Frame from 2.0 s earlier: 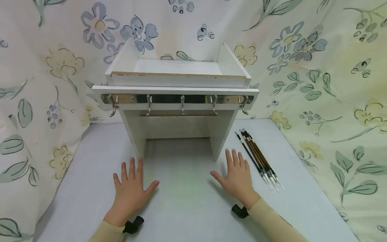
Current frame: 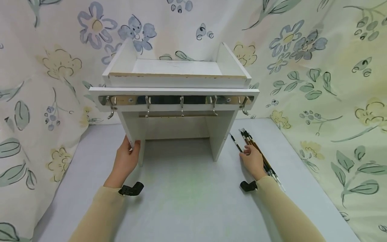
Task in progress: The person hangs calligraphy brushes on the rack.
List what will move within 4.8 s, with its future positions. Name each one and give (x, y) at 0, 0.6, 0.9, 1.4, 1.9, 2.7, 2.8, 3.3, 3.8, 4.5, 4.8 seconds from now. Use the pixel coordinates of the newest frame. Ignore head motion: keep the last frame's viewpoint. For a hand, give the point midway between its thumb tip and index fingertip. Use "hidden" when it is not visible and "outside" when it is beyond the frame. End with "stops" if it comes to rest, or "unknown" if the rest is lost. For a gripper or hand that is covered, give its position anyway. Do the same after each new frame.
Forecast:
black calligraphy brush: (244, 156) (245, 157) (249, 151) (256, 143) (261, 140) (255, 146) stops
right hand: (242, 151) (243, 152) (247, 147) (255, 137) (261, 137) (253, 146) stops

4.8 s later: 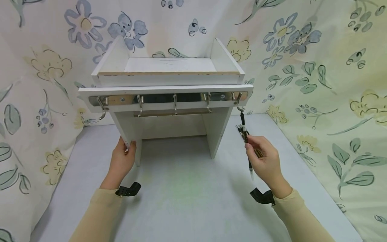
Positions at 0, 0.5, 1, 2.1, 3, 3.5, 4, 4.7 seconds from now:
right hand: (247, 143) (248, 141) (250, 139) (253, 136) (253, 139) (249, 144) stops

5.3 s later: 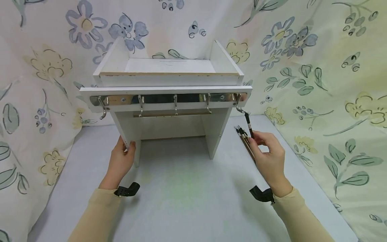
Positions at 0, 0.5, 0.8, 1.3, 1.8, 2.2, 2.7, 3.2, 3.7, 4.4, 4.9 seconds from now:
black calligraphy brush: (253, 141) (254, 140) (255, 140) (256, 139) (247, 142) (231, 139) (229, 138) stops
right hand: (252, 136) (251, 136) (253, 136) (253, 136) (245, 140) (230, 141) (227, 139) (233, 139) (245, 142) (248, 148) (248, 149)

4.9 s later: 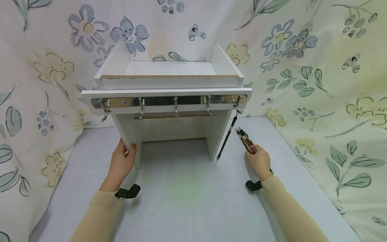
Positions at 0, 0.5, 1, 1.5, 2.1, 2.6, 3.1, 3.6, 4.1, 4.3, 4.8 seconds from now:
brown calligraphy brush: (252, 153) (248, 153) (247, 153) (252, 142) (261, 131) (259, 128) (239, 142) (228, 150) (227, 149) stops
right hand: (248, 150) (248, 151) (247, 152) (252, 143) (260, 134) (257, 136) (240, 151) (231, 159) (229, 157) stops

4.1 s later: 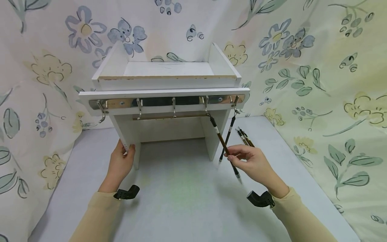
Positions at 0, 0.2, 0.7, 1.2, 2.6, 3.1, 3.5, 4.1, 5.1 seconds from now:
brown calligraphy brush: (226, 149) (226, 149) (225, 147) (225, 147) (206, 144) (203, 141) stops
right hand: (228, 157) (228, 156) (227, 155) (227, 155) (205, 152) (208, 152) (234, 145) (258, 145) (256, 152)

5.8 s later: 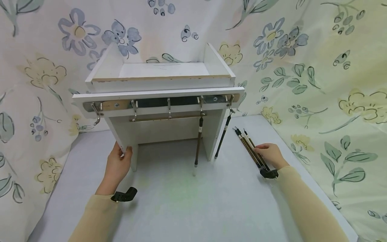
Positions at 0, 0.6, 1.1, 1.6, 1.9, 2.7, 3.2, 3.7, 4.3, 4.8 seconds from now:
brown calligraphy brush: (258, 152) (256, 145) (254, 142) (252, 139) (251, 137) (250, 131) (234, 139) (213, 148) (195, 149) (194, 148)
right hand: (255, 150) (254, 142) (252, 138) (250, 136) (250, 135) (248, 134) (233, 143) (212, 152) (196, 152) (195, 152)

